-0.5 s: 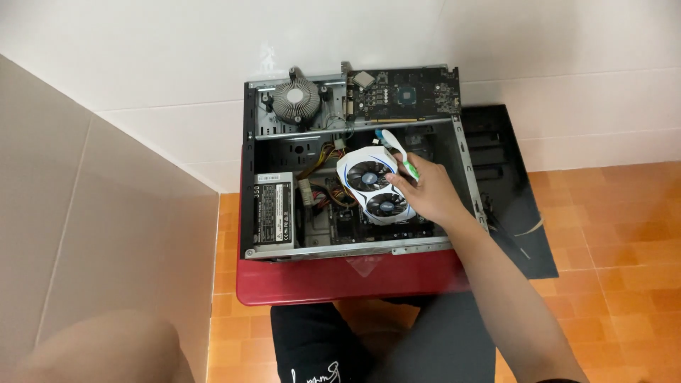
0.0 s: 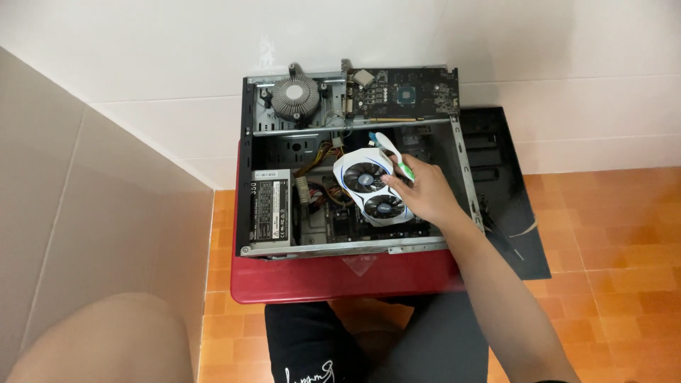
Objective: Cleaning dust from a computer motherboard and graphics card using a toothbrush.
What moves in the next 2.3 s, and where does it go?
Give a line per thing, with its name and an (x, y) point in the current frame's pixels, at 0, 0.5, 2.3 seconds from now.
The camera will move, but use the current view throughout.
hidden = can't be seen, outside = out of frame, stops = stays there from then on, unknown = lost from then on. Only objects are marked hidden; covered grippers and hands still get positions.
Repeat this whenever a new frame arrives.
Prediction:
white and green toothbrush: (394, 154) (391, 159) (413, 144)

